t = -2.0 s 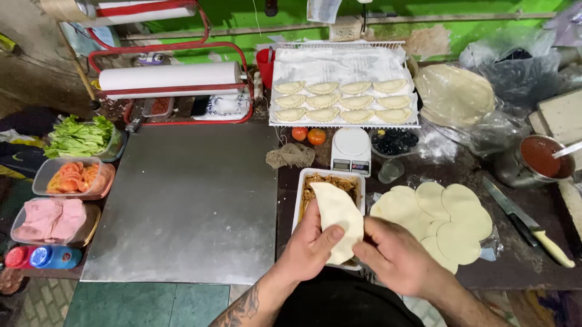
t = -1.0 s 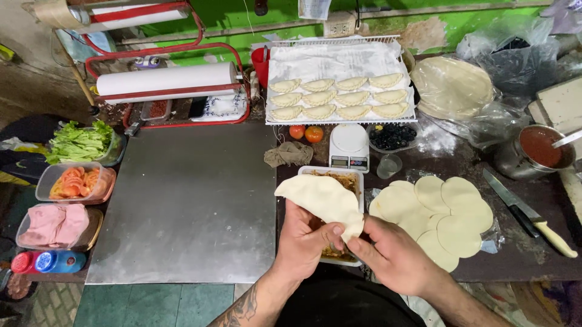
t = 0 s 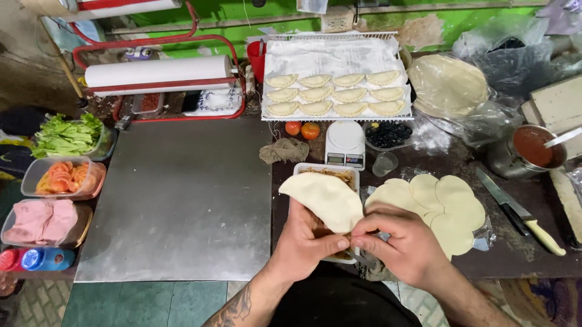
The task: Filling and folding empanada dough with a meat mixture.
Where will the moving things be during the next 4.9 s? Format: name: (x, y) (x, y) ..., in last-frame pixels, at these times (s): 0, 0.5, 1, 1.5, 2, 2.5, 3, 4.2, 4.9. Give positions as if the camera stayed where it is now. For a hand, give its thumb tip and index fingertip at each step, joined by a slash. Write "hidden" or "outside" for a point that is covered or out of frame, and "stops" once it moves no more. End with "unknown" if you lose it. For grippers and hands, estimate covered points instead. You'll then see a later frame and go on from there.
folded empanada: (325, 198) (326, 206) (329, 210) (335, 216) (343, 221) (351, 223) (366, 227) (398, 253) (352, 260)
left hand: (347, 238)/(324, 187) (347, 243)/(327, 190) (351, 248)/(332, 195) (356, 258)/(339, 201) (361, 257)/(348, 207) (370, 257)/(358, 213) (384, 259)/(375, 224) (414, 272)/(396, 248) (354, 284)/(351, 260)
right hand: (356, 240)/(358, 234) (357, 241)/(358, 237) (358, 241)/(359, 237) (360, 247)/(363, 240) (364, 246)/(369, 241) (369, 246)/(371, 239) (381, 247)/(383, 240) (403, 268)/(413, 255) (374, 250)/(369, 241)

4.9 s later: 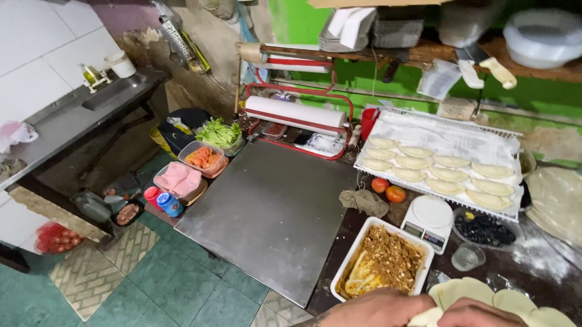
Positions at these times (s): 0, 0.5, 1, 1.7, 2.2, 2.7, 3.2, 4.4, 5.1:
folded empanada: (426, 318) hidden hidden (414, 240) (406, 131) (403, 147) hidden hidden hidden
empanada dough wrapper: hidden hidden hidden hidden hidden hidden hidden (458, 271) (464, 291)
right hand: outside/(449, 321) (420, 302)/(421, 295) (370, 271)/(370, 273) (428, 239)/(426, 238) (410, 127)/(416, 129) (422, 152)/(429, 150) outside (451, 281)/(447, 284) (471, 304)/(474, 289)

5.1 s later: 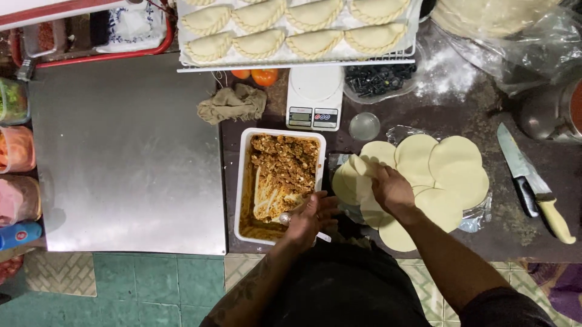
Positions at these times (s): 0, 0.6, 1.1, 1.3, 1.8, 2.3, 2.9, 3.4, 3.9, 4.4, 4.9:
empanada dough wrapper: (366, 169) (321, 205) (280, 216) (278, 209) (236, 227) (177, 237) (192, 245) (227, 234) (223, 232) stops
metal spoon: (291, 221) (291, 221) (291, 221) (291, 221) hidden hidden (300, 235) (267, 237) (227, 238) (210, 263) (265, 239)
left hand: (312, 193)/(327, 192) (316, 200)/(335, 204) (246, 208)/(290, 188) (247, 198)/(285, 181) (201, 210)/(246, 197) (150, 222)/(179, 205) (176, 218)/(201, 209) (210, 219)/(233, 215) (207, 217)/(228, 207) (207, 211)/(227, 203) (207, 215)/(228, 210)
right hand: (374, 181)/(374, 161) (331, 198)/(326, 195) (353, 148)/(365, 135) (311, 180)/(323, 155) (235, 313)/(225, 256) (324, 225)/(326, 222) (317, 249)/(319, 239) (282, 243)/(285, 235) (252, 254)/(249, 245) (242, 286)/(237, 270) (285, 249)/(292, 250)

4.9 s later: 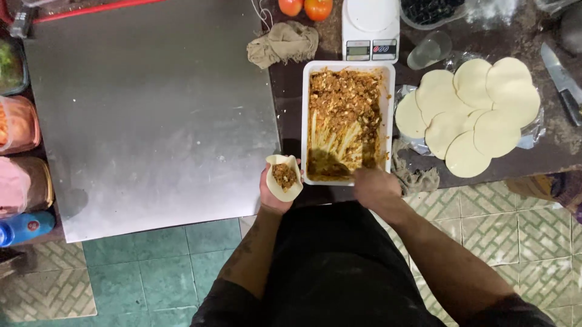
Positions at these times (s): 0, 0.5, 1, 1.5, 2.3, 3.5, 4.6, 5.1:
empanada dough wrapper: (284, 177) (288, 178) (330, 154) (324, 157) (311, 142) (378, 198) (448, 228) (462, 243)
metal spoon: (346, 173) (343, 175) (340, 168) (344, 162) (360, 165) hidden hidden hidden
left hand: (266, 164)/(288, 157) (268, 164)/(292, 155) (302, 135)/(340, 123) (297, 132)/(337, 125) (283, 122)/(320, 109) (414, 249)/(411, 189) (438, 259)/(431, 192) (465, 295)/(446, 207)
right hand: (362, 184)/(365, 187) (365, 183)/(362, 189) (359, 196)/(354, 183) (368, 195)/(363, 182) (388, 196)/(378, 181) (404, 260)/(418, 239) (474, 276)/(486, 235) (470, 277)/(493, 249)

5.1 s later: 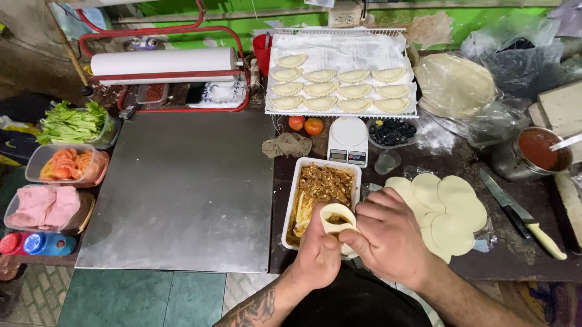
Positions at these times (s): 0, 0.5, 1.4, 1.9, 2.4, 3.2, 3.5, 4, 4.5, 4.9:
empanada dough wrapper: (338, 221) (344, 231) (336, 231) (330, 210) (322, 198) (326, 203) (328, 202) (332, 208) (336, 214) (341, 221)
left hand: (329, 239)/(341, 211) (338, 263)/(343, 229) (341, 241)/(348, 209) (341, 236)/(334, 190) (342, 227)/(324, 192) (342, 232)/(323, 190) (347, 235)/(329, 192) (351, 243)/(334, 196) (354, 247)/(338, 203) (358, 254)/(341, 207)
right hand: (337, 235)/(360, 232) (335, 241)/(355, 238) (346, 237)/(340, 187) (352, 241)/(341, 197) (347, 239)/(352, 184) (356, 248)/(357, 236) (362, 236)/(367, 228) (361, 243)/(367, 230) (362, 244)/(370, 234) (363, 248)/(370, 236)

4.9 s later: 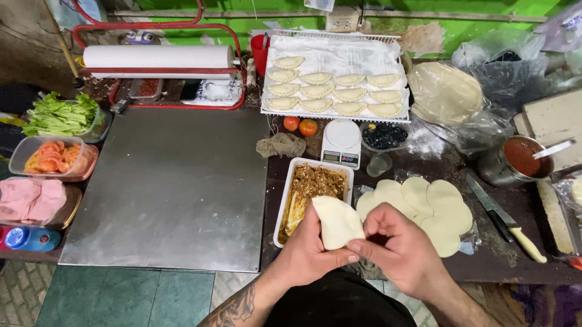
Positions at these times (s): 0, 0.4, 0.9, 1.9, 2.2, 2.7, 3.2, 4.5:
empanada dough wrapper: (337, 221) (340, 225) (343, 224) (372, 231) (383, 234) (395, 241) (405, 239) (325, 169)
left hand: (354, 254)/(339, 207) (351, 257)/(345, 214) (356, 251)/(348, 214) (391, 262)/(381, 230) (402, 258)/(383, 230) (419, 260)/(396, 238) (422, 257)/(407, 234) (335, 158)/(334, 145)
right hand: (359, 248)/(366, 237) (362, 257)/(361, 250) (362, 250)/(361, 224) (388, 258)/(387, 247) (393, 254)/(404, 243) (402, 253)/(412, 246) (411, 254)/(419, 246) (340, 174)/(333, 175)

